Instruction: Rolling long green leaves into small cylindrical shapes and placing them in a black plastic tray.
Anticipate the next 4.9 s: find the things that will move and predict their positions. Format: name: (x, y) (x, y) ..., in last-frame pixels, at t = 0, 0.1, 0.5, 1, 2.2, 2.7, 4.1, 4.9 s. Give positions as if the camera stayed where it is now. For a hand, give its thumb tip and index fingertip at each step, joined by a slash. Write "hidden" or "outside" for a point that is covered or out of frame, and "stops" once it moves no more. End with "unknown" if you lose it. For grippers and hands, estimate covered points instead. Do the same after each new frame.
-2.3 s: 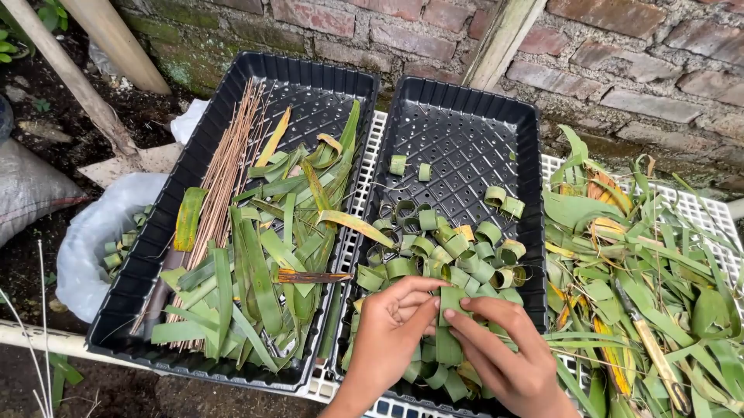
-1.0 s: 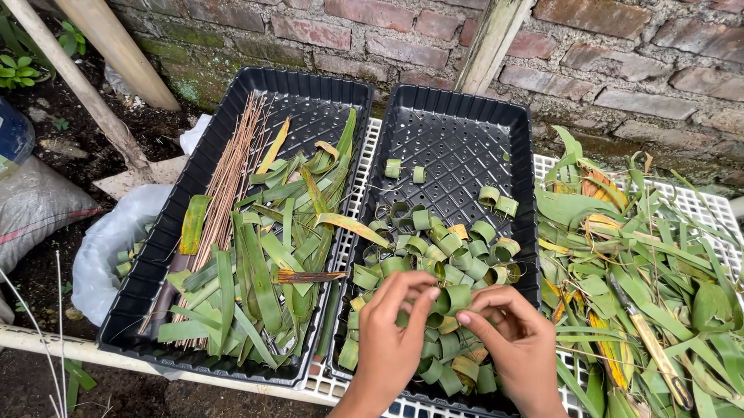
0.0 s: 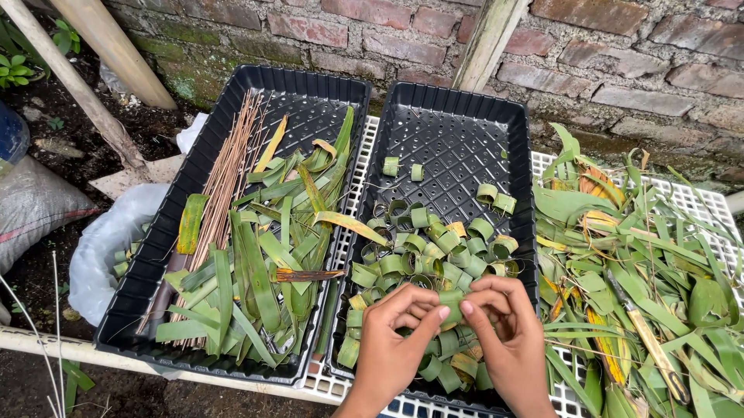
green leaf strip: (451, 304) (450, 298) (444, 293) (456, 297) (459, 311) (452, 324) stops
left hand: (447, 310)/(449, 310) (445, 309)/(449, 305) (440, 300)/(442, 295) (451, 303)/(454, 294) (447, 309)/(453, 313) (445, 313)/(454, 322) (443, 328)/(444, 327) (442, 323)/(453, 331)
right hand: (463, 308)/(470, 287) (458, 311)/(461, 297) (467, 307)/(462, 301) (485, 321)/(478, 316) (476, 323)/(472, 333) (470, 333)/(466, 346) (459, 332)/(453, 340) (457, 333)/(453, 312)

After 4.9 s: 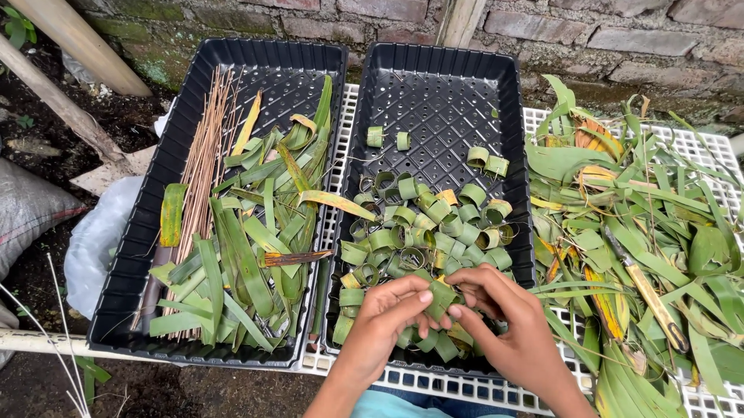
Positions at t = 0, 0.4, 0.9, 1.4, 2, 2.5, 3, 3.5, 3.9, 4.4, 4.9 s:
green leaf strip: (249, 265) (249, 265) (249, 265) (249, 265) (249, 265) (249, 265) (247, 276) (285, 272) (375, 286) (411, 303) (436, 327)
left hand: (434, 298)/(445, 305) (424, 286)/(435, 287) (408, 267)/(406, 249) (283, 291)/(286, 275) (277, 290)/(260, 292) (217, 299)/(226, 302) (235, 297)/(236, 292) (274, 298)/(277, 291) (362, 321)/(363, 319) (403, 306)/(411, 315) (437, 308)/(445, 308)
right hand: (450, 306)/(445, 285) (460, 290)/(455, 279) (465, 270)/(472, 250) (359, 277)/(356, 259) (284, 303)/(286, 292) (274, 298)/(281, 292) (404, 335)/(371, 292) (390, 236)/(386, 202) (381, 251)/(379, 261) (422, 259)/(419, 255) (442, 283)/(447, 283)

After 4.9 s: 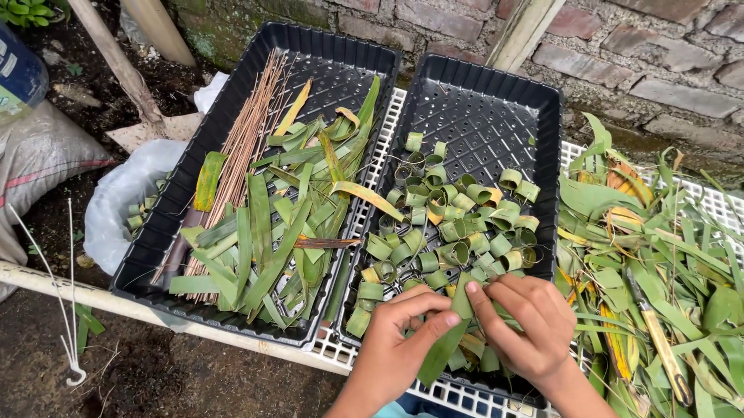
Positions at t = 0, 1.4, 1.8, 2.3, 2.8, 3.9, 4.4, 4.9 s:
green leaf strip: (449, 333) (466, 304) (472, 299) (476, 295) (479, 295) (446, 263) (457, 274) (461, 298)
left hand: (456, 314)/(462, 316) (452, 302)/(473, 275) (459, 302)/(479, 276) (472, 310)/(473, 294) (472, 309)/(476, 293) (444, 268)/(448, 264) (455, 282)/(457, 277) (463, 294)/(465, 298)
right hand: (466, 291)/(471, 292) (471, 335)/(477, 327) (470, 311)/(476, 312) (471, 309)/(481, 313) (476, 307)/(484, 315) (497, 315)/(492, 305) (479, 300)/(470, 293) (483, 303)/(473, 303)

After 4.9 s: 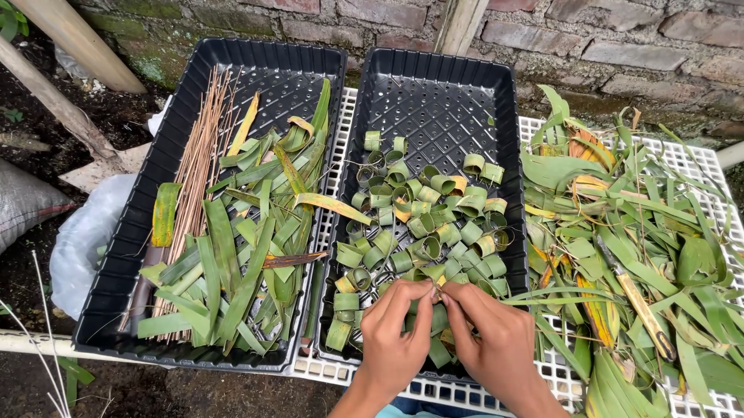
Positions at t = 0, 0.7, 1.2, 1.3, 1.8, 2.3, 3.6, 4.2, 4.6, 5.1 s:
green leaf strip: (430, 295) (429, 303) (438, 305) (438, 307) (407, 304) (410, 291) hidden hidden hidden hidden
left hand: (429, 292)/(432, 295) (422, 294)/(435, 305) (434, 310)/(439, 311) (433, 310)/(439, 309) (402, 303)/(406, 308) (399, 297)/(409, 291) (246, 292)/(249, 278) (268, 299)/(249, 298) (248, 304)/(247, 308) (249, 318)/(252, 302)
right hand: (452, 297)/(444, 298) (446, 313)/(445, 321) (451, 313)/(445, 319) (447, 310)/(446, 323) (463, 312)/(457, 317) (421, 310)/(415, 299) (442, 278)/(457, 245) (280, 274)/(294, 252) (276, 267)/(267, 241) (263, 278)/(242, 277)

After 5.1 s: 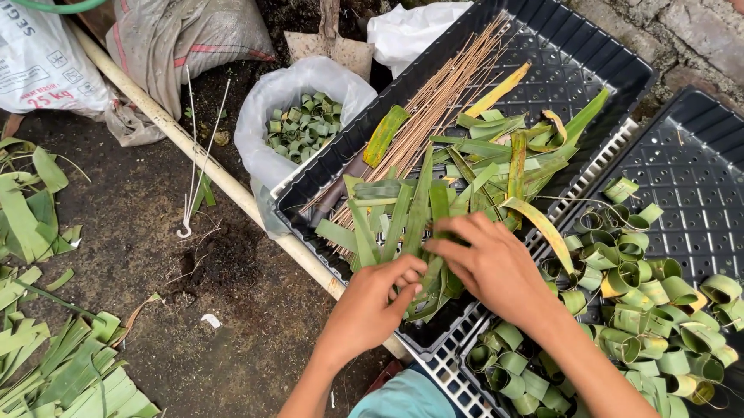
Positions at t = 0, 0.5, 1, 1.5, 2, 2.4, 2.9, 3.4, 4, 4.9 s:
long green leaf strip: (418, 207) (424, 191) (498, 266) (531, 325) (331, 288) (494, 315) outside outside outside outside
left hand: (416, 291)/(429, 281) (425, 198)/(410, 195) (475, 264)/(473, 271) (520, 281)/(512, 291) (301, 238)/(304, 243) (470, 295)/(480, 296) (602, 401)/(609, 388) (606, 398)/(612, 386) (605, 381)/(636, 382) outside
right hand: (442, 261)/(425, 247) (491, 257)/(459, 237) (510, 257)/(506, 262) (527, 286)/(527, 301) (607, 176)/(599, 188) (495, 285)/(486, 267) (623, 379)/(632, 364) (639, 417)/(634, 396) outside/(648, 395) outside

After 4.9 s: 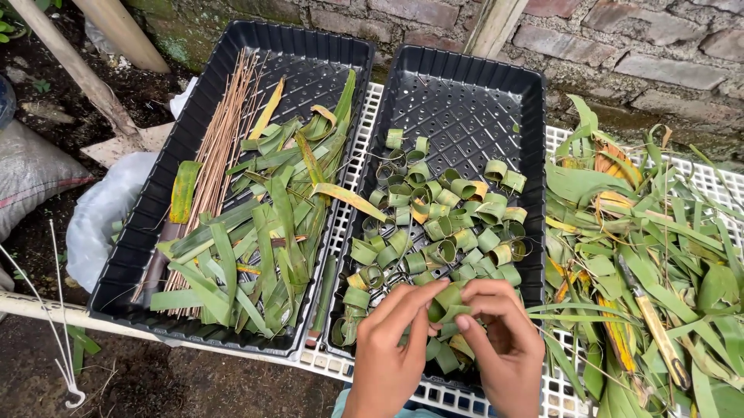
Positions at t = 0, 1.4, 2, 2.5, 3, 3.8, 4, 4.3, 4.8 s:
long green leaf strip: (450, 302) (442, 308) (448, 301) (449, 301) (419, 276) (430, 276) (430, 280) (430, 282) (427, 293)
left hand: (425, 304)/(447, 281) (434, 313)/(438, 310) (441, 312)/(448, 302) (445, 314)/(446, 309) (417, 282)/(426, 279) (426, 289)/(430, 283) (430, 292)/(430, 284) (427, 298)/(423, 289) (420, 301)/(426, 297)
right hand: (460, 317)/(460, 313) (449, 314)/(450, 318) (453, 311)/(452, 312) (457, 310)/(454, 313) (487, 295)/(493, 283) (453, 304)/(444, 299) (452, 305)/(445, 307) (452, 306)/(443, 303) (440, 305)/(438, 320)

